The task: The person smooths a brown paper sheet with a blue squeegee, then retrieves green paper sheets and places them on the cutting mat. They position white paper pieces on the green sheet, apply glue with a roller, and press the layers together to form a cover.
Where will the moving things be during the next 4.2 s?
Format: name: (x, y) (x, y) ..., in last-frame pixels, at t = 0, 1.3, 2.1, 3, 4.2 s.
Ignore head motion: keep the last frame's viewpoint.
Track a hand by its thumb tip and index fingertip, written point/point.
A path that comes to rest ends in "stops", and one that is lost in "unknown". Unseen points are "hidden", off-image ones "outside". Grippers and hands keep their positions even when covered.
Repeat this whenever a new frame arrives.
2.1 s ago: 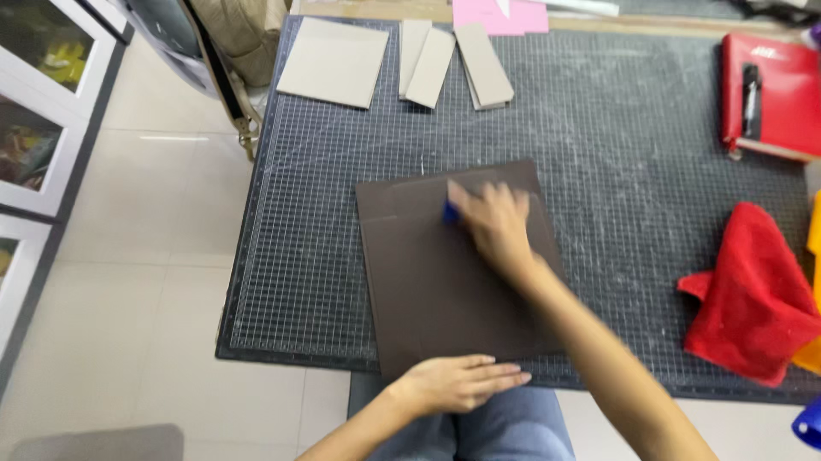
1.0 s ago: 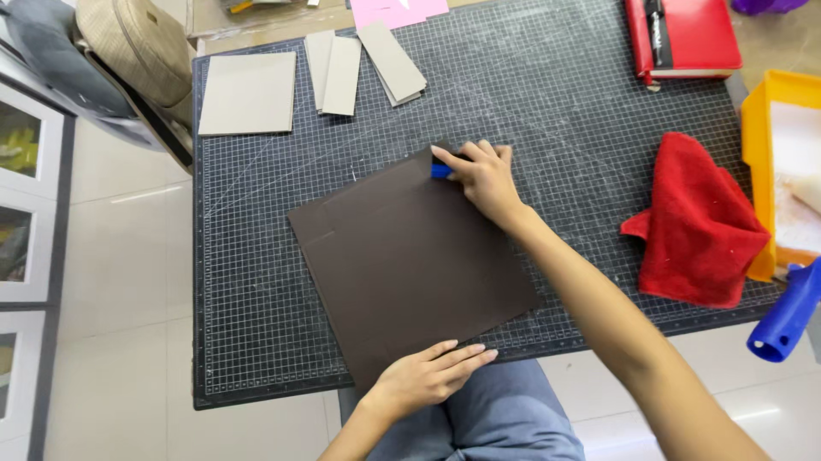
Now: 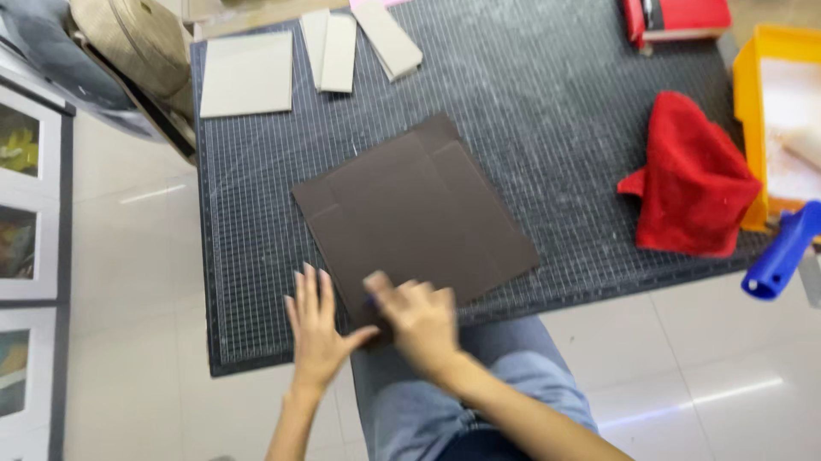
brown paper sheet: (413, 228) (413, 228) (406, 253) outside outside
blue squeegee: (375, 297) (308, 196) (563, 200) (577, 207) (578, 196)
left hand: (376, 330)/(328, 275) (374, 333)/(335, 277) (339, 284)/(306, 279) outside (440, 288)/(450, 284)
right hand: (399, 306)/(380, 275) (332, 196)/(298, 174) (563, 208)/(572, 180) (598, 207)/(590, 195) (558, 260)/(575, 233)

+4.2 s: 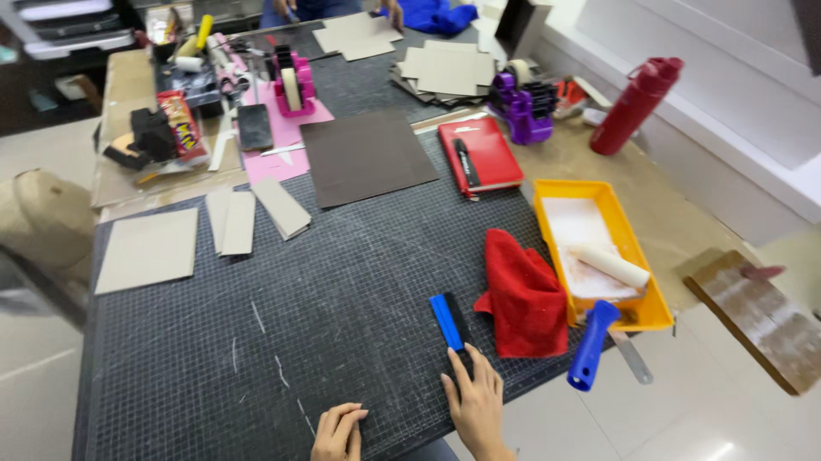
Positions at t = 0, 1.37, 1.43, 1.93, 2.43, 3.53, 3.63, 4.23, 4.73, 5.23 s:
stack of green paper sheets: hidden hidden hidden hidden hidden outside outside outside (769, 109) (713, 142)
right hand: (445, 378)/(454, 351) (513, 283)/(523, 257) (523, 282)/(534, 256) (671, 280)/(682, 245) outside outside outside outside outside outside

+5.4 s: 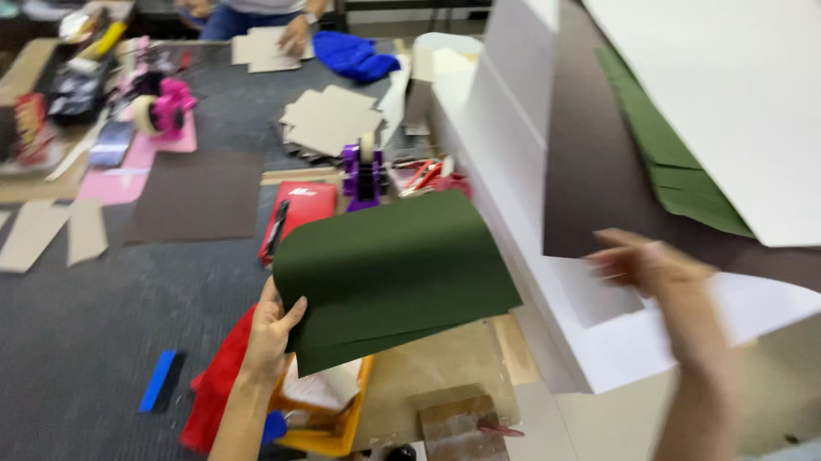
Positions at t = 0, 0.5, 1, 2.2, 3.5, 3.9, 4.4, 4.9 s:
stack of green paper sheets: (391, 279) (230, 344) (138, 358) (132, 331) (227, 253) (215, 259) stops
single green paper sheet: hidden hidden hidden hidden hidden (133, 283) outside (8, 376)
left hand: (306, 299)/(296, 264) (128, 407)/(100, 364) (20, 410)/(10, 392) (30, 400)/(22, 371) (33, 424)/(17, 399) outside outside outside
right hand: (656, 251)/(616, 246) (287, 300)/(296, 257) (186, 323)/(202, 301) (193, 314)/(208, 293) (248, 303)/(259, 303) (84, 360)/(64, 347) outside outside

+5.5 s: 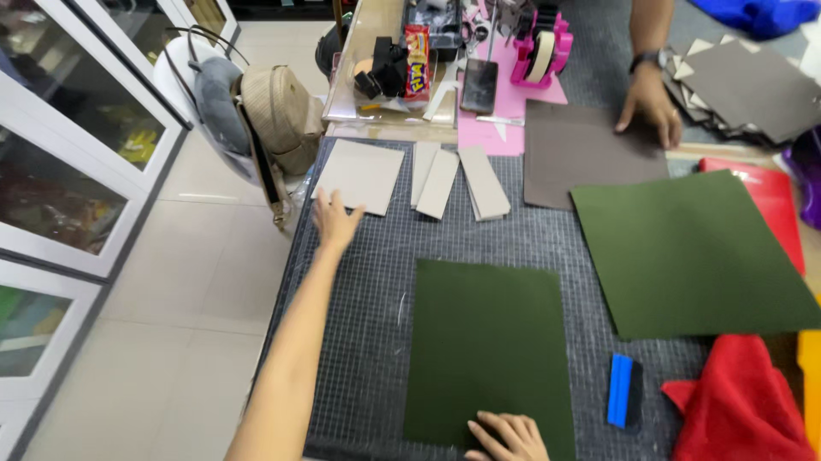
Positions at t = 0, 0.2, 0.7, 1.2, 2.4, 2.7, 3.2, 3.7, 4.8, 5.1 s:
square off-white board: (359, 175) (363, 184) (354, 178) (477, 339) (487, 348) stops
narrow off-white board strip: (437, 183) (437, 183) (437, 183) (437, 183) (437, 183) (437, 183) (437, 183) (439, 177) (489, 367) (425, 335)
narrow off-white board strip: hidden hidden hidden hidden hidden hidden hidden hidden (531, 354) (572, 363)
left hand: (364, 210)/(336, 190) (362, 212)/(325, 185) (347, 207)/(315, 186) (433, 367)/(426, 347) (454, 398)/(438, 351) (454, 398)/(437, 351) (426, 259)/(411, 238) (445, 205)/(424, 189) (488, 412)/(476, 377) (424, 371)/(411, 342)
right hand: (472, 445)/(476, 422) (483, 424)/(486, 408) (497, 404)/(496, 385) (532, 386)/(544, 362) (509, 389)/(537, 362) (511, 388)/(538, 361) (598, 408)/(607, 391) (602, 404)/(606, 387) (516, 385)/(515, 363) (566, 377)/(585, 360)

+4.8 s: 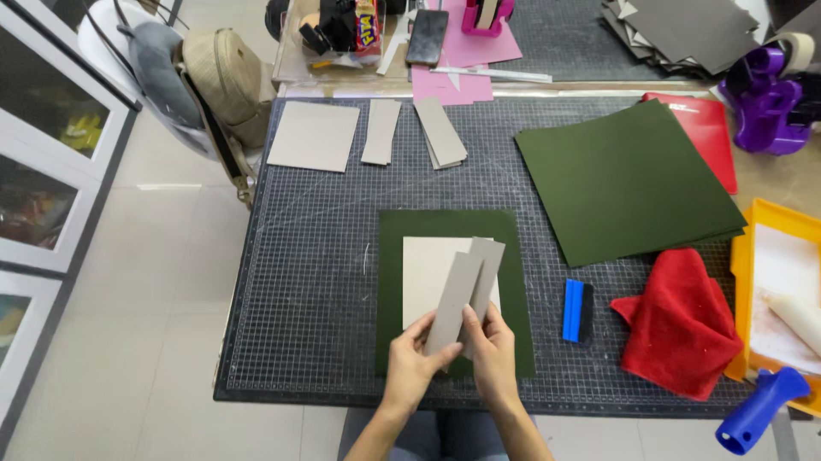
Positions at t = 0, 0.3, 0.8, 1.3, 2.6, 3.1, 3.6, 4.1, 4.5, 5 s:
single green paper sheet: (453, 292) (453, 292) (453, 292) (453, 292) (453, 292) (453, 292) (453, 292) (453, 292) (452, 291) (438, 300)
square off-white board: (434, 275) (434, 275) (434, 275) (434, 275) (434, 275) (434, 275) (443, 292) (449, 289) (446, 290) (435, 294)
narrow off-white board strip: (452, 303) (389, 285) (386, 284) (388, 282) (388, 282) (388, 281) (414, 236) (451, 227) (446, 230) (409, 235)
narrow off-white board strip: (484, 282) (524, 287) (516, 281) (513, 282) (513, 284) (513, 283) (479, 347) (447, 353) (445, 355) (462, 353)
left hand: (449, 339)/(437, 311) (388, 312)/(374, 288) (389, 310)/(372, 280) (412, 331)/(403, 296) (413, 331)/(404, 298) (411, 332)/(405, 298) (377, 271)/(418, 254) (410, 247)/(455, 241) (400, 219)/(401, 198) (360, 258)/(352, 244)
right hand: (471, 311)/(470, 293) (519, 301)/(536, 284) (502, 289)/(535, 270) (497, 290)/(531, 269) (496, 293)/(525, 273) (496, 292)/(525, 274) (468, 377)/(496, 353) (452, 398)/(458, 371) (487, 390)/(498, 363) (518, 344)/(542, 317)

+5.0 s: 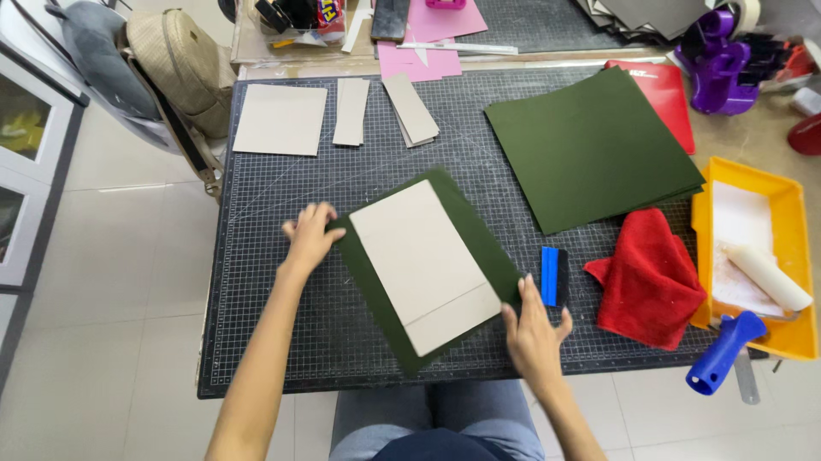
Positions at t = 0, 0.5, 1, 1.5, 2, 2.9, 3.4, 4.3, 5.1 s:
narrow off-white board strip: (393, 209) (371, 265) stops
narrow off-white board strip: (453, 319) (493, 265) (494, 266) (493, 262) (493, 259) (496, 263) (498, 258) (496, 262) (495, 265)
left hand: (344, 234)/(335, 220) (366, 335)/(344, 319) (385, 306)/(377, 280) (393, 317)/(383, 291) stops
right hand: (506, 306)/(528, 278) (495, 214)/(506, 187) (483, 292)/(496, 269) (484, 289)/(495, 265) (483, 288)/(493, 264) (481, 277)/(512, 243) (480, 271)/(512, 238) (480, 267)/(511, 242) (479, 270)/(508, 250)

